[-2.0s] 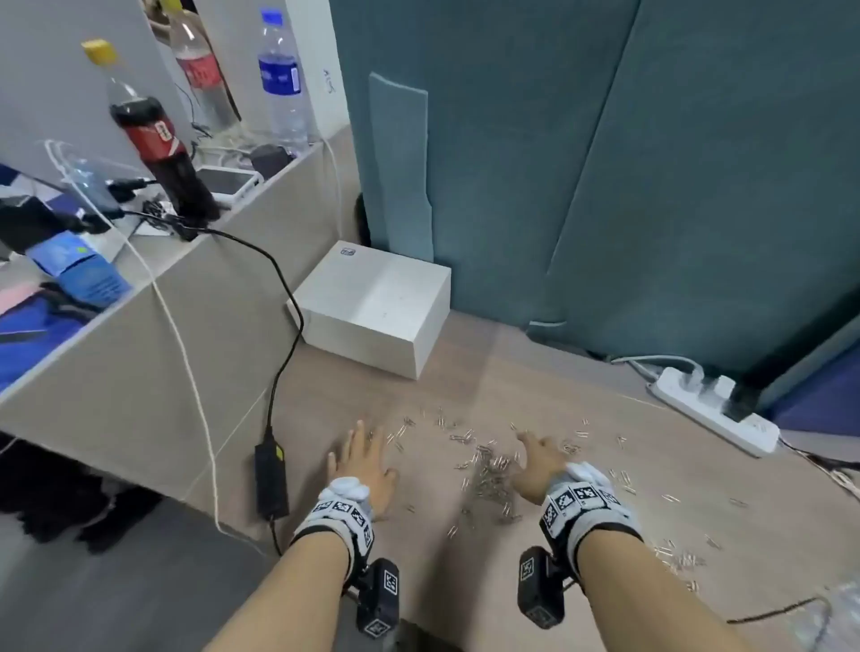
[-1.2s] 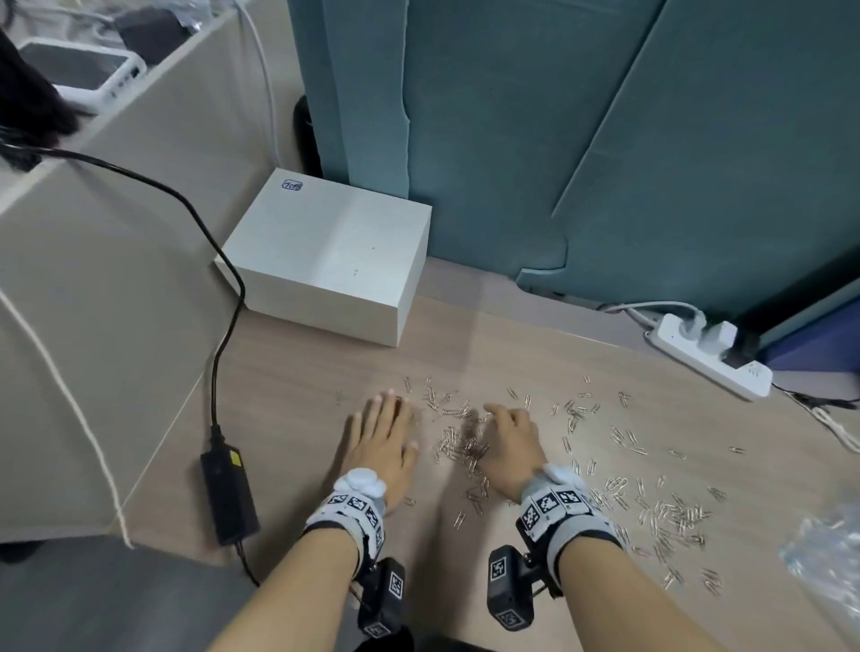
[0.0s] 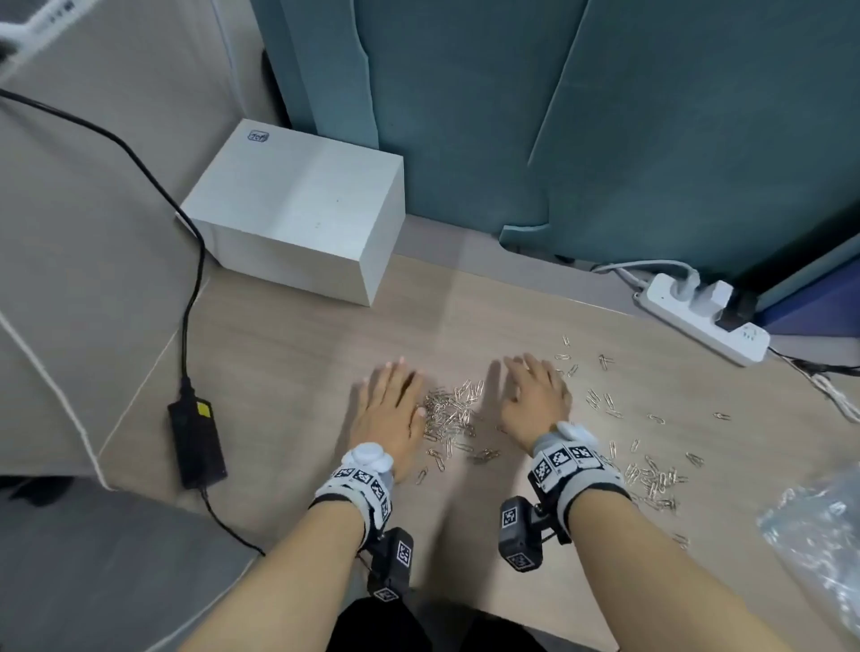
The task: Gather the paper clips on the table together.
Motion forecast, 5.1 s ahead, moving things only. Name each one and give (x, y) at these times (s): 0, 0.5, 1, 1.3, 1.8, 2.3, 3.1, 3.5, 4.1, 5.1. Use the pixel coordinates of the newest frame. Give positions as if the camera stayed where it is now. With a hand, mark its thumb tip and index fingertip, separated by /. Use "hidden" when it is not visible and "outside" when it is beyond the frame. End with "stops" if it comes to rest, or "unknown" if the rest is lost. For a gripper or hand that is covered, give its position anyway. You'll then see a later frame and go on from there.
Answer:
pile of silver paper clips: (450, 414) (463, 406) (535, 432) (550, 438) (570, 446) (567, 405) (557, 429) (559, 440) (562, 427) (575, 413)
left hand: (416, 408)/(417, 370) (465, 432)/(451, 391) (480, 395)/(464, 360) (532, 399)/(521, 360) (583, 380)/(590, 338) (644, 427)/(661, 390) (705, 568)/(717, 487) (661, 480)/(671, 440) (614, 463)/(610, 415) (547, 427)/(522, 383)
right hand: (513, 394)/(506, 356) (542, 432)/(517, 378) (611, 425)/(617, 372) (602, 424)/(608, 372) (615, 393)/(601, 362) (701, 456)/(706, 416) (744, 501)/(730, 476) (724, 526)/(705, 496) (663, 496)/(655, 444) (610, 464)/(607, 437)

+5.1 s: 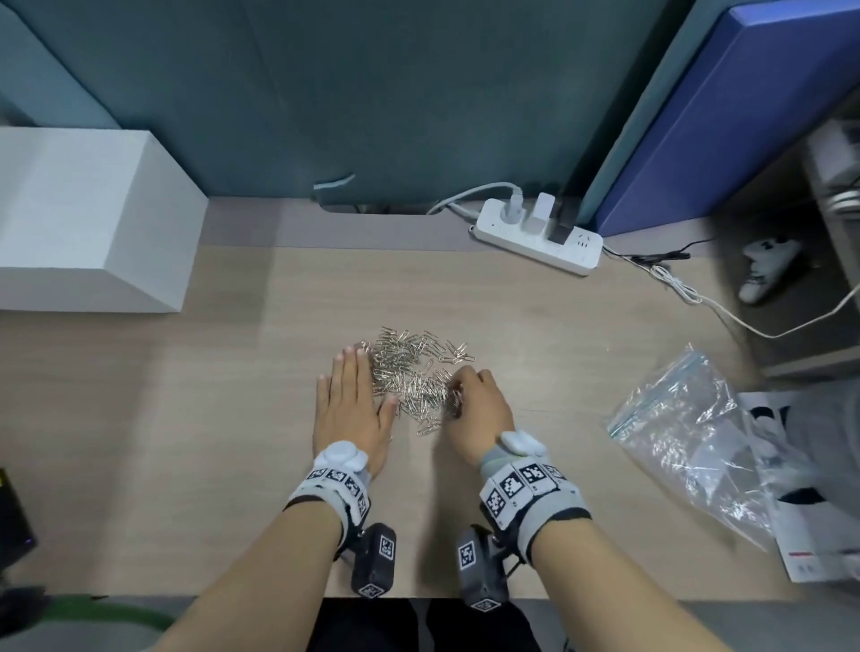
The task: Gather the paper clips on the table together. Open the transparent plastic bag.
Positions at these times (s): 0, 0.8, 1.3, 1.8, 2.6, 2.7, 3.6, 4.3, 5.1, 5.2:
pile of silver paper clips: (414, 374) (427, 371) (429, 375) (443, 385) (399, 372) (399, 372) (399, 372) (399, 372) (399, 372) (442, 394)
transparent zip plastic bag: (693, 442) (693, 442) (693, 442) (693, 442) (641, 411) (641, 415) (531, 411) (527, 417) (522, 378) (517, 375)
left hand: (388, 395)/(359, 356) (412, 360)/(401, 316) (434, 412)/(418, 337) (444, 372)/(443, 338) (577, 414)/(580, 403) (578, 412)/(584, 402) (489, 444)/(504, 387) (501, 438)/(500, 388) (497, 360)/(491, 348) (465, 355)/(451, 343)
right hand: (457, 415)/(450, 389) (463, 390)/(449, 351) (461, 373)/(450, 327) (494, 359)/(495, 335) (602, 430)/(592, 423) (597, 427)/(596, 422) (574, 414)/(561, 399) (551, 422)/(548, 414) (545, 376)/(542, 355) (553, 370)/(541, 350)

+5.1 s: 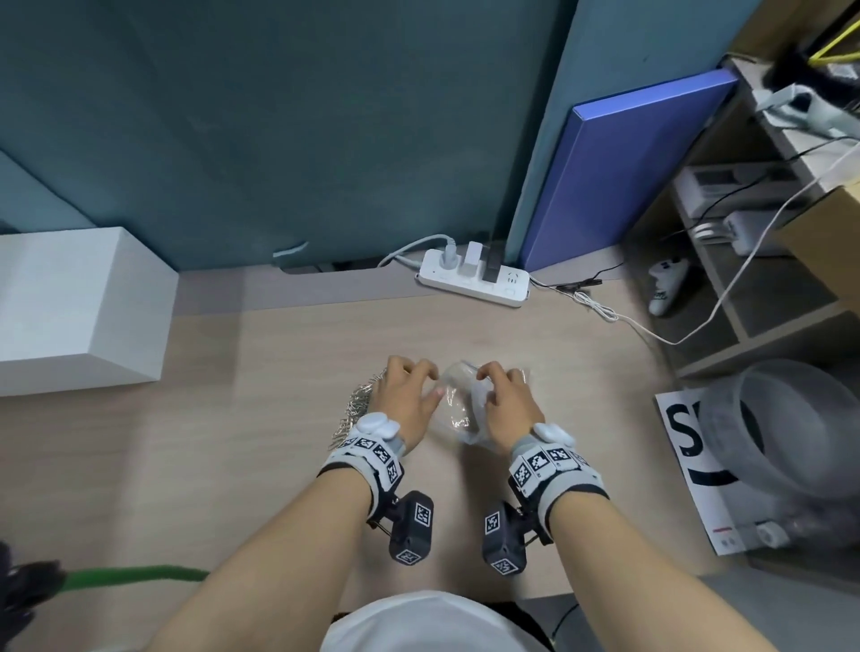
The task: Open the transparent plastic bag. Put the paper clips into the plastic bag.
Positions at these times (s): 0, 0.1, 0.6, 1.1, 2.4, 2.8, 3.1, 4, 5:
pile of silver paper clips: (357, 407) (404, 424) (394, 405) (395, 419) (370, 410) (358, 408) (358, 408) (360, 409) (384, 431)
transparent zip plastic bag: (466, 402) (462, 400) (450, 406) (446, 412) (462, 419) (464, 422) (469, 422) (480, 425) (451, 429)
left hand: (441, 390)/(434, 380) (413, 388)/(399, 379) (377, 429)/(379, 417) (388, 402)/(391, 403) (401, 420)/(401, 420) (450, 414)/(448, 410) (439, 404)/(451, 393) (439, 423)/(439, 410) (378, 424)/(387, 422)
right hand: (483, 398)/(478, 381) (489, 393)/(477, 376) (464, 400)/(463, 379) (465, 408)/(455, 386) (482, 422)/(470, 395) (481, 423)/(470, 395) (491, 422)/(480, 394) (501, 430)/(493, 402) (473, 431)/(463, 404)

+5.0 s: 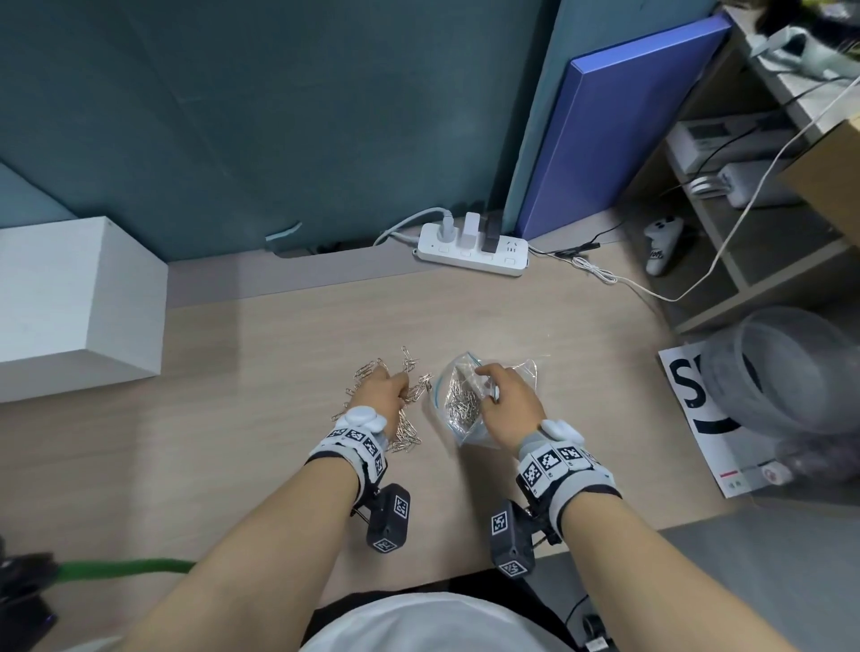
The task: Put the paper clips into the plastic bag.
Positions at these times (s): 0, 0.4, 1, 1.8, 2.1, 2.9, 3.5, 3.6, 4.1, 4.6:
pile of silver paper clips: (400, 406) (362, 396) (404, 400) (368, 395) (383, 399) (407, 409) (405, 421) (409, 423) (362, 403) (407, 413)
left hand: (392, 401)/(401, 398) (457, 399)/(461, 394) (428, 439)/(410, 368) (431, 391)/(436, 381) (419, 381)/(421, 383) (420, 427)/(401, 366) (397, 409)/(398, 409) (406, 404)/(406, 405) (439, 396)/(445, 387) (431, 447)/(402, 370)

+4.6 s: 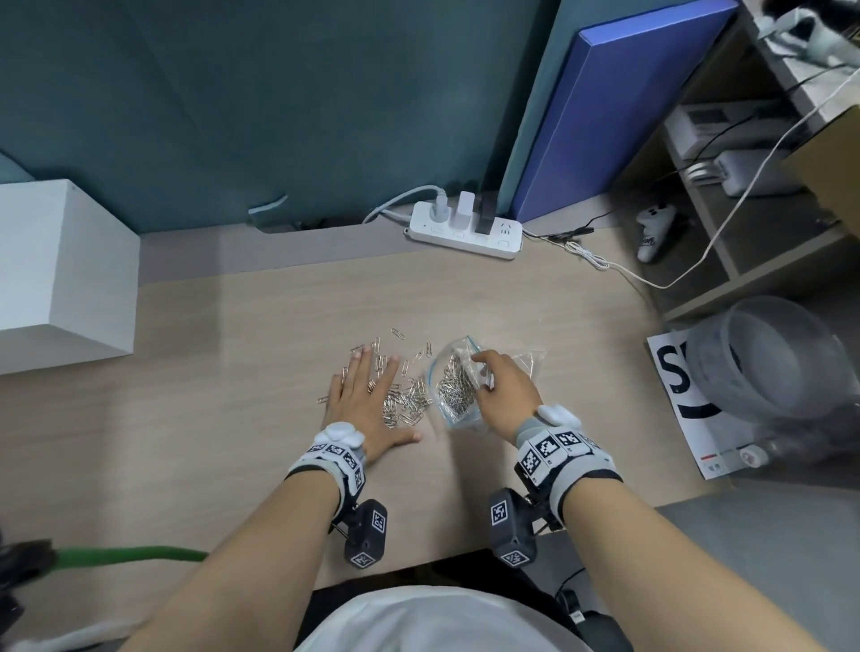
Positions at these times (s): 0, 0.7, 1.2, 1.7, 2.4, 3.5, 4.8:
pile of silver paper clips: (399, 398) (384, 363) (372, 368) (382, 382) (352, 376) (390, 377) (390, 393)
transparent zip plastic bag: (465, 383) (487, 383) (480, 387) (462, 385) (470, 388) (464, 386) (463, 389)
left hand: (422, 432)/(393, 354) (446, 379)/(444, 347) (404, 376)/(405, 366) (379, 394)/(387, 380) (451, 393)/(456, 387) (406, 425)/(402, 371) (394, 420)/(390, 369)
right hand: (486, 388)/(473, 359) (506, 389)/(496, 358) (501, 394)/(486, 364) (482, 391)/(466, 362) (480, 387)/(468, 360) (485, 392)/(471, 363) (486, 393)/(470, 365)

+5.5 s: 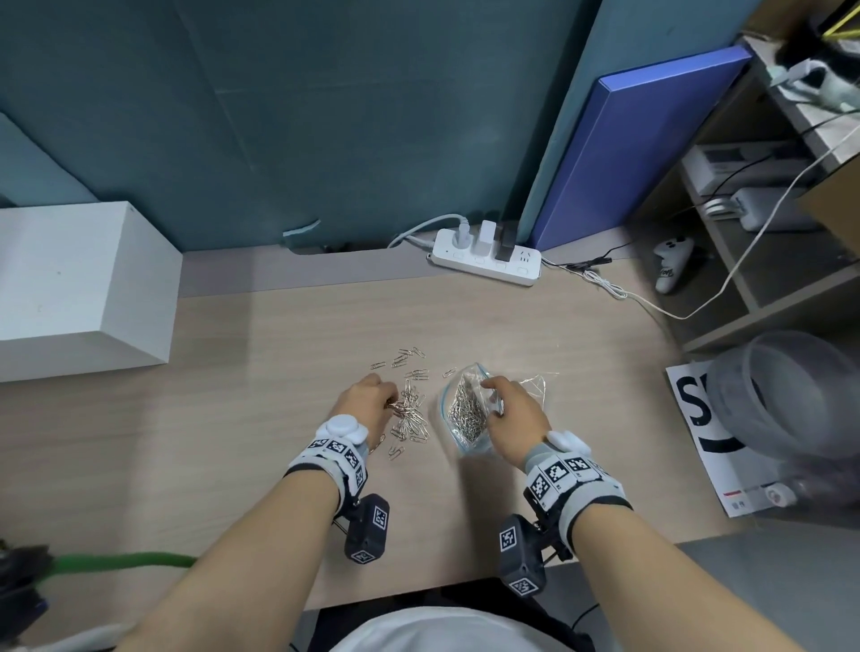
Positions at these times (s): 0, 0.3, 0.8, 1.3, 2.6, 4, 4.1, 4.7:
pile of silver paper clips: (408, 411) (412, 418) (427, 420) (416, 411) (390, 422) (407, 412) (409, 414) (419, 423)
transparent zip plastic bag: (477, 409) (478, 409) (504, 387) (529, 388) (529, 388) (491, 380) (484, 380) (475, 382)
left hand: (386, 411)/(394, 401) (411, 402)/(422, 398) (428, 373)/(443, 359) (405, 404)/(428, 371) (374, 448)/(366, 405) (391, 408)/(394, 404) (397, 403)/(399, 399) (421, 369)/(437, 360)
right hand: (498, 414)/(482, 386) (497, 414)/(482, 385) (527, 393)/(510, 362) (444, 396)/(436, 375) (436, 410)/(430, 401) (493, 397)/(482, 371) (486, 396)/(476, 370) (482, 397)/(472, 370)

